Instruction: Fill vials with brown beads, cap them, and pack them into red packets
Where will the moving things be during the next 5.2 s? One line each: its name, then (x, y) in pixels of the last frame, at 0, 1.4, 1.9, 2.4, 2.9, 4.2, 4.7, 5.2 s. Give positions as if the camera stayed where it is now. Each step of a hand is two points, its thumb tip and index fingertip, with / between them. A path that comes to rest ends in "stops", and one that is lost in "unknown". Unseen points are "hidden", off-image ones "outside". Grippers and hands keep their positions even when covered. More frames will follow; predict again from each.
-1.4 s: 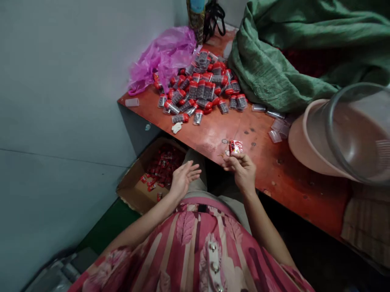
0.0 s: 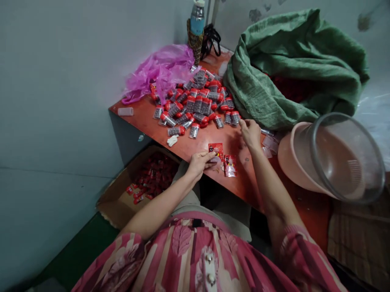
red printed packet: (215, 152) (221, 154) (221, 152) (219, 153) (216, 156) (219, 157) (213, 161) (217, 163)
red-capped bead vial: (236, 118) (225, 167) (223, 166) (221, 167) (219, 168) hidden (219, 171) (220, 170)
left hand: (217, 152)/(215, 156) (225, 157)/(224, 159) (225, 157)/(224, 160) (225, 159)/(223, 163) (221, 159)/(221, 164) (223, 167)/(225, 170) (217, 166)/(219, 171) (218, 169)/(218, 176)

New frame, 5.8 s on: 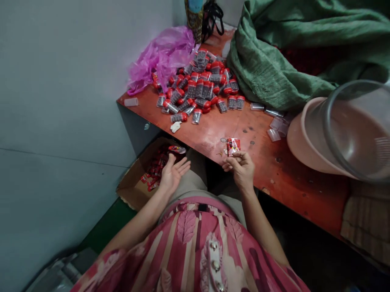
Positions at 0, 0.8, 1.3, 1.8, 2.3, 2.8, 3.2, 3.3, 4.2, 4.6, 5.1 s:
red printed packet: (233, 146) (239, 146) (218, 137) (199, 129) (211, 132) (220, 133) (223, 132) (221, 131) (218, 134) (219, 139) (191, 146)
red-capped bead vial: (240, 102) (240, 102) (240, 102) (240, 102) (221, 144) (225, 145) (225, 145) (224, 145) (222, 148) hidden hidden
left hand: (177, 154)/(183, 156) (237, 148)/(240, 144) (220, 138)/(219, 143) (199, 127)/(200, 130) (212, 130)/(212, 134) (225, 136)/(224, 139) (226, 138)/(226, 139) (226, 139)/(226, 141) (223, 141)/(223, 146) (226, 147)/(225, 152) (194, 152)/(197, 154)
right hand: (228, 157)/(234, 156) (245, 147)/(250, 142) unknown

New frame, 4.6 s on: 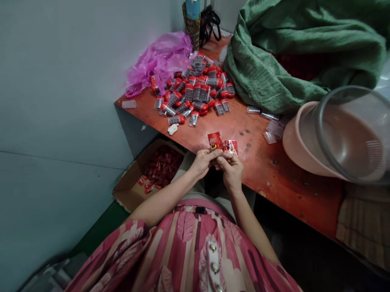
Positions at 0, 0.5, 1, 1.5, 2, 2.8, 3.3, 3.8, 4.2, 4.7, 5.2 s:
red printed packet: (214, 142) (187, 149) hidden hidden hidden hidden hidden hidden hidden hidden hidden
red printed packet: (230, 148) (230, 148) (233, 150) (236, 144) (208, 140) (198, 132) (213, 133) (216, 133) (217, 135) (215, 141) (201, 145)
red-capped bead vial: (225, 105) (225, 105) (225, 105) (225, 105) (225, 105) (212, 144) (219, 147) (219, 148) (218, 151) hidden hidden
left hand: (221, 150)/(221, 154) (190, 155)/(194, 157) (234, 154)/(233, 144) (233, 150)/(233, 140) (211, 141)/(211, 145) (199, 131)/(200, 134) (215, 137)/(216, 139) (220, 140)/(220, 144) (220, 141)/(222, 146) (220, 148)/(220, 154) (206, 155)/(208, 159)
right hand: (219, 158)/(221, 156) (212, 159)/(216, 155) (245, 157)/(244, 156) (239, 145)/(243, 140) (226, 115)/(227, 119) (215, 152)/(218, 149) (220, 154)/(223, 151) (221, 153)/(223, 150) (221, 153)/(222, 152) (220, 154)/(222, 153) (209, 156)/(212, 155)

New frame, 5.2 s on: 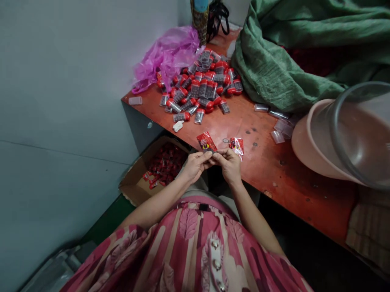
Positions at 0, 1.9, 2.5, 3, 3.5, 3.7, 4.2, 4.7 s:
red printed packet: (236, 147) (197, 135) (207, 132) (219, 131) (218, 132) (218, 130) (217, 132) (215, 134)
red-capped bead vial: (224, 107) (223, 105) (218, 144) (223, 146) (222, 146) stops
left hand: (211, 152)/(212, 157) (199, 135)/(199, 138) (207, 130)/(207, 134) (222, 135)/(221, 137) (225, 137)/(224, 141) (223, 136)/(226, 139) (223, 139)/(223, 142) (221, 140)/(224, 146)
right hand: (214, 154)/(216, 153) (222, 107)/(226, 110) (218, 151)/(221, 150) (223, 152)/(227, 151) (223, 150)/(226, 150) (222, 151)/(224, 152) stops

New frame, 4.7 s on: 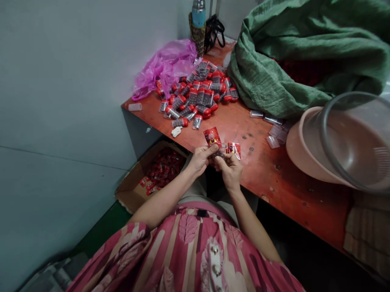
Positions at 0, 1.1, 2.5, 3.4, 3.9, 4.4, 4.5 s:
red printed packet: (233, 150) (233, 150) (235, 153) (185, 143) (188, 137) (207, 134) (210, 134)
red-capped bead vial: (197, 122) (197, 122) (197, 122) (196, 120) (203, 145) (213, 147) (215, 148)
left hand: (218, 146)/(221, 151) (218, 154)/(217, 159) (235, 152)/(236, 151) (186, 142)/(186, 146) (186, 134)/(188, 136) (208, 137)/(209, 140) (213, 140)/(213, 140)
right hand: (218, 158)/(220, 158) (218, 161)/(221, 158) (247, 151)/(248, 150) (194, 123)/(199, 128) (205, 150)/(210, 148) (215, 155)/(218, 151) (216, 156)/(220, 151)

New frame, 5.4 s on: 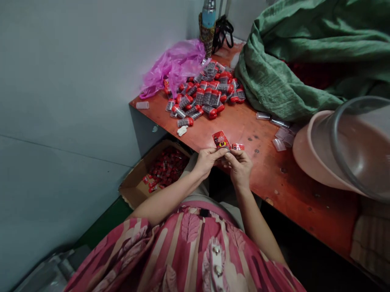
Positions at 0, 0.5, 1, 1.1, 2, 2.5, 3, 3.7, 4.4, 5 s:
red printed packet: (221, 141) (214, 144) hidden hidden hidden hidden hidden hidden hidden hidden
red printed packet: (238, 148) (238, 148) (238, 148) (238, 148) (212, 144) (180, 151) (181, 140) (202, 138) (217, 136) (216, 136)
red-capped bead vial: (185, 122) (185, 122) (185, 122) (185, 122) (185, 122) (202, 125) (219, 129) (214, 150) (222, 151) (218, 151)
left hand: (226, 149)/(225, 153) (220, 154)/(218, 156) (219, 157)/(219, 151) (235, 158)/(235, 147) (213, 145)/(214, 149) (183, 150)/(182, 155) (181, 141)/(183, 143) (203, 136)/(203, 139) (220, 141)/(220, 143) (223, 142)/(223, 146)
right hand: (226, 155)/(228, 153) (221, 156)/(224, 155) (254, 155)/(253, 154) (257, 156)/(256, 156) (216, 140)/(217, 136) (178, 123)/(180, 124) (217, 127)/(222, 126) (216, 155)/(215, 152) (222, 157)/(222, 152) (221, 155)/(221, 152)

